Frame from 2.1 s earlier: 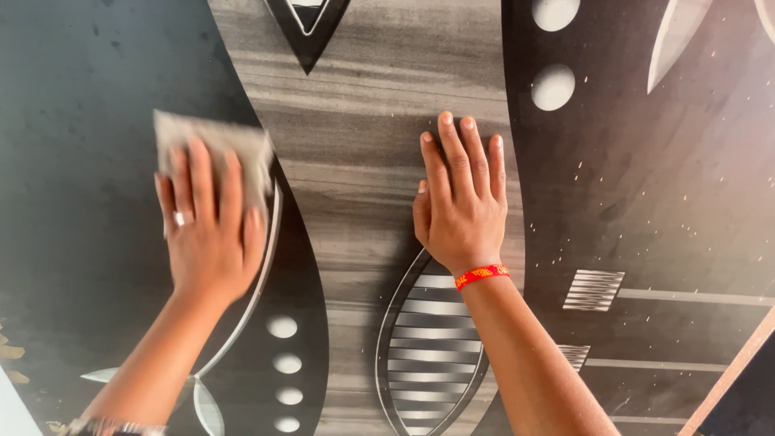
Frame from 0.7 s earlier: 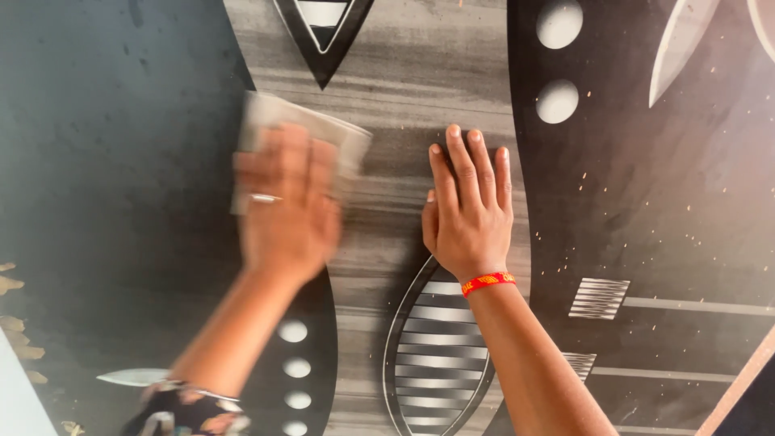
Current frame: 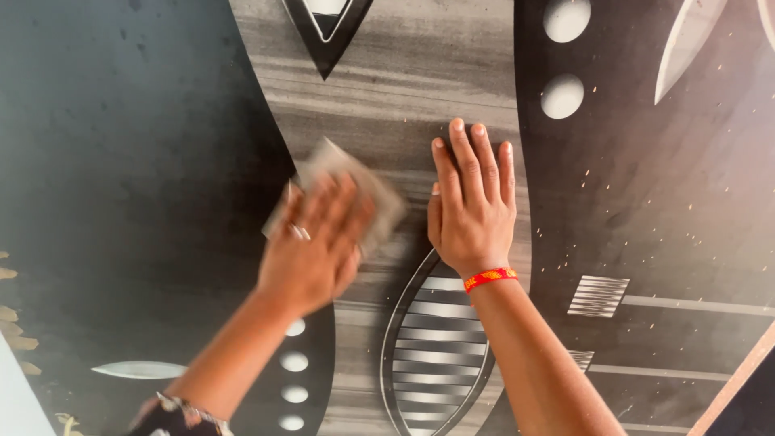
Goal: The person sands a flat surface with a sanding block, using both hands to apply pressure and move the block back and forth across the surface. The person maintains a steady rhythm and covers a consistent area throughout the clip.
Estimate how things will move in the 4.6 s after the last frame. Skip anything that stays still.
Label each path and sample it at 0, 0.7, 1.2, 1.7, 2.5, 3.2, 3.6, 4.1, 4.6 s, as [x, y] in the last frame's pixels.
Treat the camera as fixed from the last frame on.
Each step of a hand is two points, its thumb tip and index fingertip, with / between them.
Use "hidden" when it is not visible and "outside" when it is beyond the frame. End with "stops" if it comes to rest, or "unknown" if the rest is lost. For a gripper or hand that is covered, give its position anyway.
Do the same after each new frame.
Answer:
folded grey-beige sanding pad: [335, 208] [342, 267] [342, 207] [277, 153] [371, 199] [445, 228] [401, 230] [406, 216] [374, 196]
left hand: [355, 249]/[367, 200] [352, 290]/[373, 251] [363, 245]/[370, 196] [311, 194]/[302, 138] [401, 233]/[384, 173] [335, 213]/[342, 169] [338, 223]/[347, 179] [325, 210]/[336, 170] [319, 208]/[323, 162]

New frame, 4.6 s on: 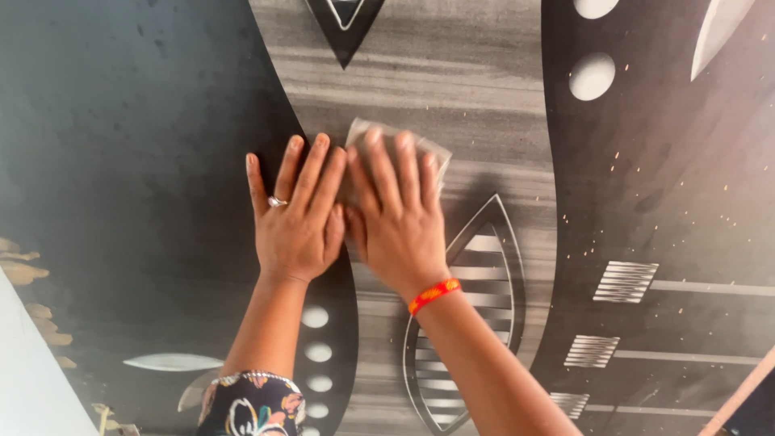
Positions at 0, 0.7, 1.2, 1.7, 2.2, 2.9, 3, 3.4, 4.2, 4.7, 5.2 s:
folded grey-beige sanding pad: [394, 184] [402, 227] [395, 179] [462, 127] [478, 144] [447, 135] [391, 151] [503, 171] [404, 158] [487, 166] [450, 236]
left hand: [337, 198]/[341, 150] [340, 197]/[332, 148] [339, 199]/[330, 149] [338, 202]/[330, 150] [337, 199]/[328, 150] [335, 200]/[325, 150] [336, 202]/[325, 151] [334, 200]/[328, 153] [333, 203]/[326, 153] [333, 204]/[329, 157] [331, 205]/[331, 160]
right hand: [355, 211]/[362, 155] [364, 246]/[364, 190] [356, 212]/[362, 150] [404, 162]/[426, 93] [415, 175]/[435, 109] [391, 162]/[409, 95] [350, 187]/[354, 122] [440, 194]/[461, 129] [360, 202]/[364, 131] [425, 193]/[450, 127] [402, 264]/[402, 207]

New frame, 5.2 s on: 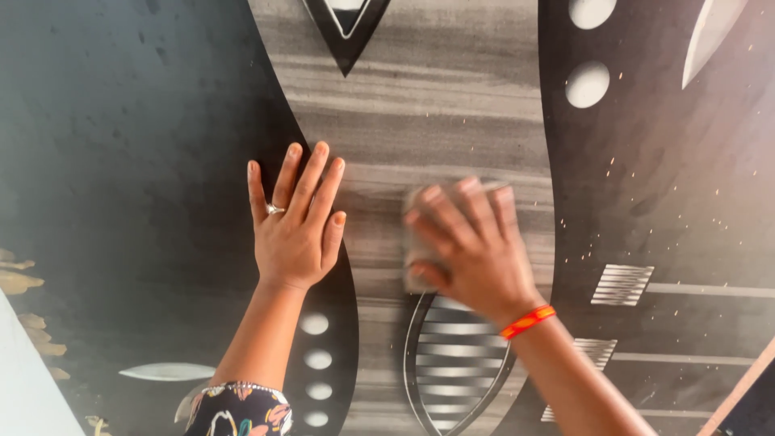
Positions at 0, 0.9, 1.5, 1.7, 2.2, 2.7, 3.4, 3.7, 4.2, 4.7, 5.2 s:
folded grey-beige sanding pad: [458, 236] [470, 137] [458, 142] [362, 180] [335, 215] [379, 189] [328, 188] [213, 56] [244, 149] [257, 169] [317, 186]
left hand: [339, 206]/[339, 161] [338, 208]/[335, 162] [345, 217]/[335, 167] [370, 250]/[371, 190] [337, 252]/[334, 211] [399, 215]/[413, 167] [347, 207]/[362, 155] [266, 78]/[239, 4] [277, 191]/[308, 149] [285, 201]/[314, 156] [342, 217]/[371, 173]
right hand: [410, 265]/[409, 207] [411, 174]/[437, 100] [397, 184]/[417, 108] [332, 221]/[326, 142] [437, 206]/[439, 150] [442, 203]/[442, 150] [455, 192]/[444, 148] [461, 187]/[447, 145] [467, 190]/[446, 149] [467, 190]/[448, 151] [473, 186]/[461, 147]

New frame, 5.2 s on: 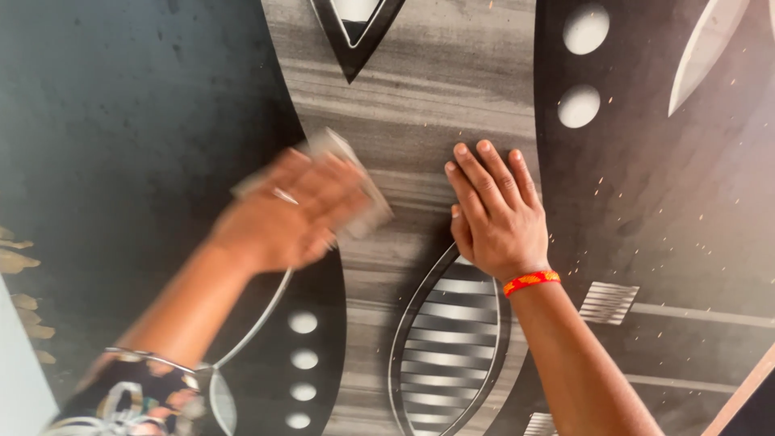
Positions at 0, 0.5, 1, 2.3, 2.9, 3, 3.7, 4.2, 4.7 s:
folded grey-beige sanding pad: [315, 194] [359, 239] [381, 193] [392, 236] [394, 204] [377, 249] [370, 247] [402, 202] [269, 161]
left hand: [336, 224]/[366, 184] [376, 257]/[397, 214] [403, 226]/[414, 177] [404, 260]/[429, 220] [415, 236]/[429, 186] [396, 273]/[422, 233] [386, 269]/[412, 228] [422, 236]/[435, 191] [311, 189]/[304, 134]
right hand: [462, 201]/[451, 164] [463, 201]/[454, 163] [465, 202]/[455, 164] [480, 197]/[463, 160] [481, 200]/[465, 166] [482, 200]/[463, 167] [480, 200]/[461, 169] [478, 204]/[464, 174] [478, 203]/[458, 170]

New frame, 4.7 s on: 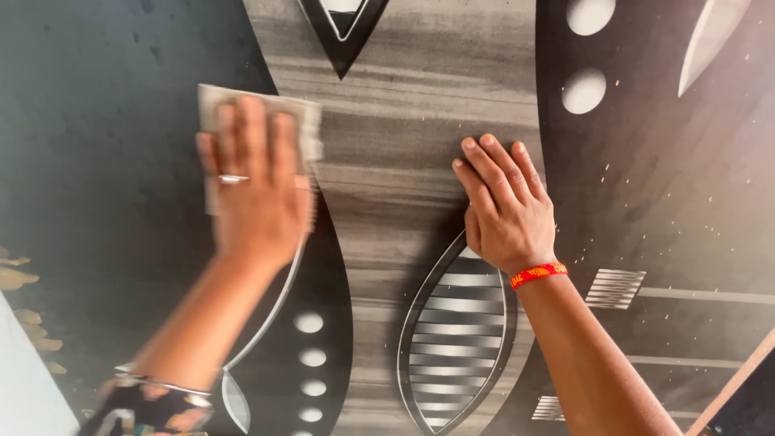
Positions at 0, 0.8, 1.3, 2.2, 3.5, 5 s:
folded grey-beige sanding pad: [259, 155] [374, 216] [284, 129] [335, 221] [353, 239] [440, 189]
left hand: [305, 183]/[295, 125] [389, 243]/[412, 196] [321, 159]/[321, 103] [350, 251]/[382, 212] [364, 265]/[399, 232] [383, 217]/[401, 175]
right hand: [481, 193]/[459, 159] [481, 194]/[460, 160] [482, 194]/[461, 159] [484, 198]/[463, 163] [484, 200]/[463, 163] [435, 185]/[440, 157]

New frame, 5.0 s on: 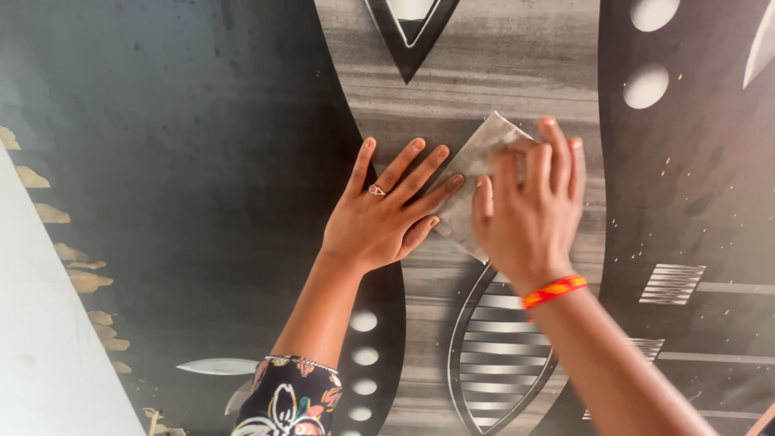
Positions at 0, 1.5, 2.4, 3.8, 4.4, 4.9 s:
folded grey-beige sanding pad: [494, 188] [532, 201] [467, 158] [433, 207] [445, 217] [437, 163]
left hand: [437, 215]/[456, 174] [420, 197]/[395, 135] [412, 197]/[378, 132] [401, 189]/[371, 132] stops
right hand: [489, 184]/[495, 156] [475, 212]/[485, 159] [421, 190]/[429, 127] [394, 230]/[389, 174] [406, 243]/[398, 188] [403, 197]/[404, 143]

